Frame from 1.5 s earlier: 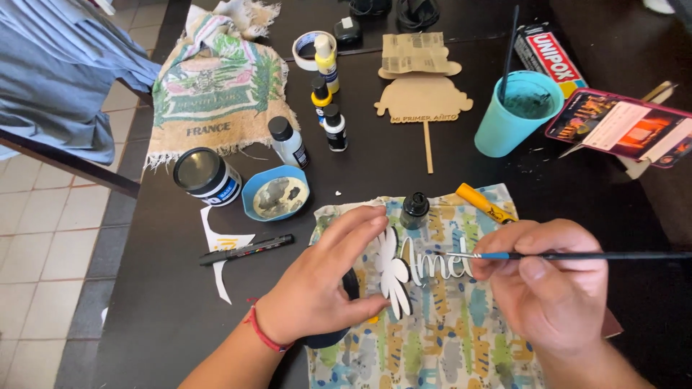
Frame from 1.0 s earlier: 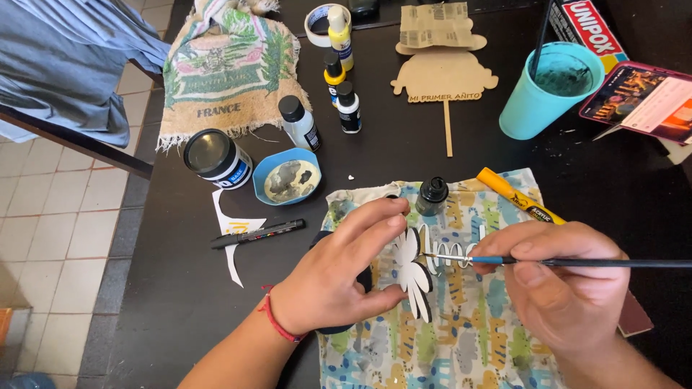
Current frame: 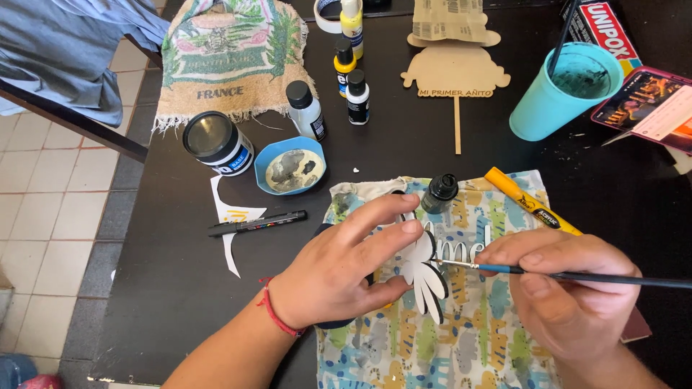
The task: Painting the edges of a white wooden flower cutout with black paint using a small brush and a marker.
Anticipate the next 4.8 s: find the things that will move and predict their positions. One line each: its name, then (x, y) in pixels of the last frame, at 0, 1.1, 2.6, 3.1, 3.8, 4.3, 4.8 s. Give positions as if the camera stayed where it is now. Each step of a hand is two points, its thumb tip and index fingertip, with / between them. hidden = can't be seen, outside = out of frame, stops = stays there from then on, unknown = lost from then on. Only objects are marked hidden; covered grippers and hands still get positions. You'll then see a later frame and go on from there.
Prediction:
white wooden flower cutout: (422, 263) (421, 265) (419, 267) (418, 271) (408, 275) (414, 285) (413, 287)
small blue and black paintbrush: (568, 277) (559, 288) (553, 304) (547, 296) (550, 321) (536, 331) (538, 331)
left hand: (405, 271)/(416, 226) (402, 272)/(414, 228) (399, 269)/(414, 236) (404, 268)/(415, 243) (408, 274)/(387, 243) (417, 309)/(386, 236) (417, 307)/(389, 241)
right hand: (527, 277)/(529, 265) (515, 288)/(520, 274) (511, 297)/(519, 287) (516, 297)/(522, 284) (518, 324)/(530, 305) (496, 336)/(512, 313) (495, 333)/(507, 319)

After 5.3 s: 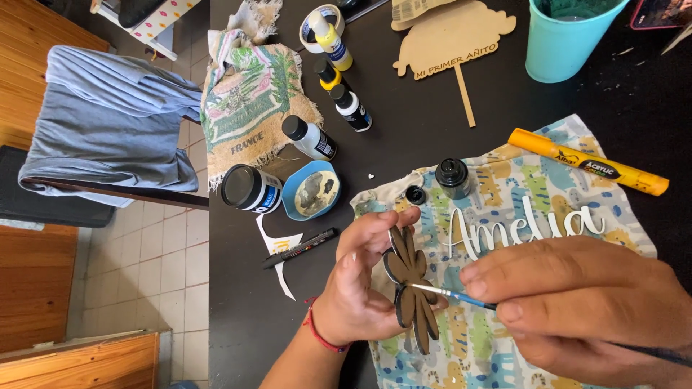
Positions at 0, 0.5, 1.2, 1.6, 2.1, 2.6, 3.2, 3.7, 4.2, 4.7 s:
small blue and black paintbrush: (546, 323) (541, 336) (544, 341) (548, 336) (554, 333) (555, 334) (550, 343) (558, 333) (570, 313) (561, 328)
left hand: (439, 307)/(355, 256) (438, 306)/(355, 255) (440, 308)/(359, 256) (439, 304)/(361, 256) (443, 304)/(364, 255) (440, 304)/(368, 257) stops
right hand: (512, 345)/(509, 319) (501, 350)/(498, 329) (494, 346)/(505, 328) (501, 341)/(502, 320) (506, 331)/(509, 312) (501, 331)/(505, 316) (492, 340)/(504, 324) (505, 324)/(513, 319) (521, 321)/(524, 306) (509, 326)/(516, 313)

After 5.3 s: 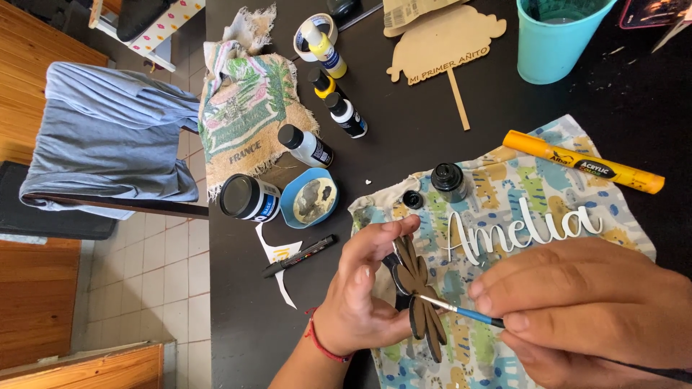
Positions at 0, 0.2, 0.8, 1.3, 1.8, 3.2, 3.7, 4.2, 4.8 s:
white wooden flower cutout: (418, 296) (420, 296) (420, 296) (421, 296) (425, 292) (307, 233) (319, 231) (330, 231) (351, 231)
small blue and black paintbrush: (551, 340) (553, 344) (553, 344) (554, 344) (563, 338) (494, 219) (492, 216) (578, 187) (636, 183)
left hand: (442, 307)/(365, 269) (440, 304)/(368, 267) (440, 303)/(368, 269) (439, 302)/(370, 269) (444, 300)/(380, 263) (340, 239)/(229, 222) (340, 243)/(247, 213) (352, 244)/(265, 202) (367, 257)/(300, 195)
right hand: (499, 335)/(504, 324) (498, 335)/(507, 328) (498, 337)/(505, 328) (502, 335)/(507, 327) (521, 336)/(523, 322) (427, 209)/(439, 202) (427, 208)/(439, 202) (531, 180)/(529, 191) (548, 182)/(543, 178)

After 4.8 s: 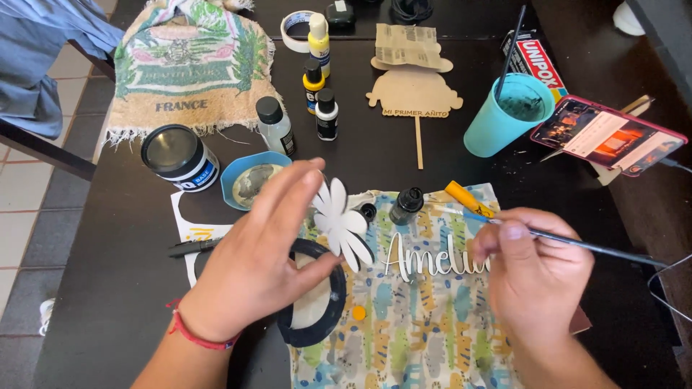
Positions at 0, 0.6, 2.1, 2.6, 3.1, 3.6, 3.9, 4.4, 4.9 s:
white wooden flower cutout: (339, 224) (333, 218) (345, 228) (346, 229) (377, 246) (388, 266) stops
small blue and black paintbrush: (562, 239) (535, 227) (534, 217) (539, 218) (540, 223) (522, 243) (517, 244) stops
left hand: (333, 254)/(317, 171) (326, 246)/(305, 169) (333, 256)/(327, 177) (335, 257)/(329, 179) (371, 289)/(363, 187) (374, 291)/(381, 212) stops
right hand: (507, 225)/(499, 221) (470, 203)/(474, 201) (475, 199)/(474, 198) (480, 198)/(481, 197) (527, 230)/(516, 216) (496, 250)/(494, 233) (488, 251)/(486, 236) (485, 244)/(486, 233) (484, 244)/(482, 235)

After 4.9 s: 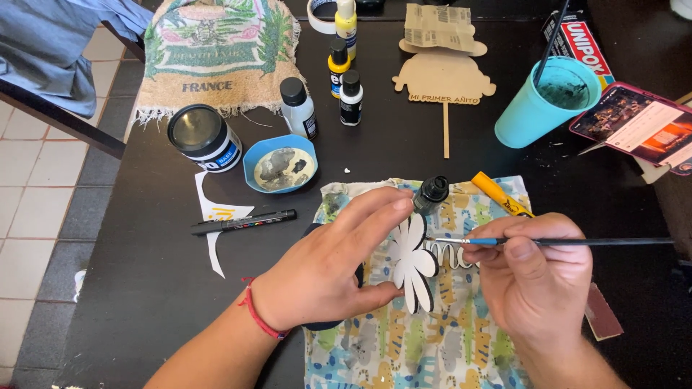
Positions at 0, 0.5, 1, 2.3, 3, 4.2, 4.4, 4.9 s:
small blue and black paintbrush: (551, 242) (553, 244) (562, 245) (556, 252) (552, 256) stops
right hand: (515, 244)/(513, 234) (512, 245)/(511, 237) (527, 243)/(528, 235) (514, 249)/(514, 241) (517, 256)/(520, 245) (519, 256)/(522, 246) (520, 255)/(526, 244) (516, 257)/(519, 247)

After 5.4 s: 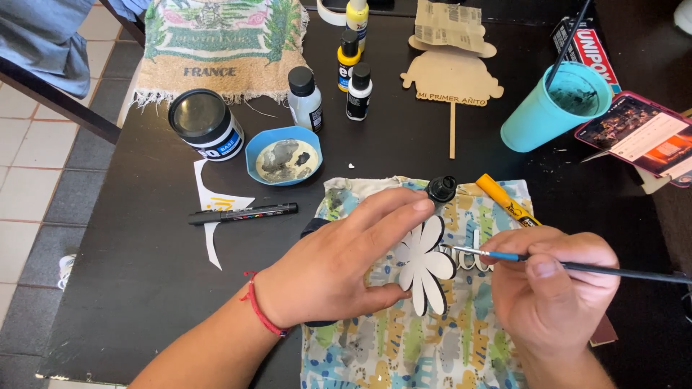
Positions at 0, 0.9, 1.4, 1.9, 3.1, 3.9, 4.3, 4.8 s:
white wooden flower cutout: (424, 264) (426, 266) (429, 267) (432, 271) (435, 278) (436, 270) (430, 247) (440, 290)
small blue and black paintbrush: (569, 265) (572, 260) (576, 258) (579, 253) (581, 245) (552, 291) (534, 289) (589, 297)
left hand: (400, 288)/(424, 203) (401, 287)/(429, 208) (404, 291)/(433, 210) (406, 292)/(437, 215) (404, 291)/(441, 225) (401, 259)/(426, 253) (403, 252)/(419, 227) (402, 257)/(425, 297)
right hand: (538, 261)/(538, 255) (538, 257)/(541, 247) (549, 254)/(551, 247) (545, 246)/(548, 242) (550, 235)/(552, 235) (510, 303)/(536, 275) (482, 300)/(517, 264) (575, 318)/(571, 275)

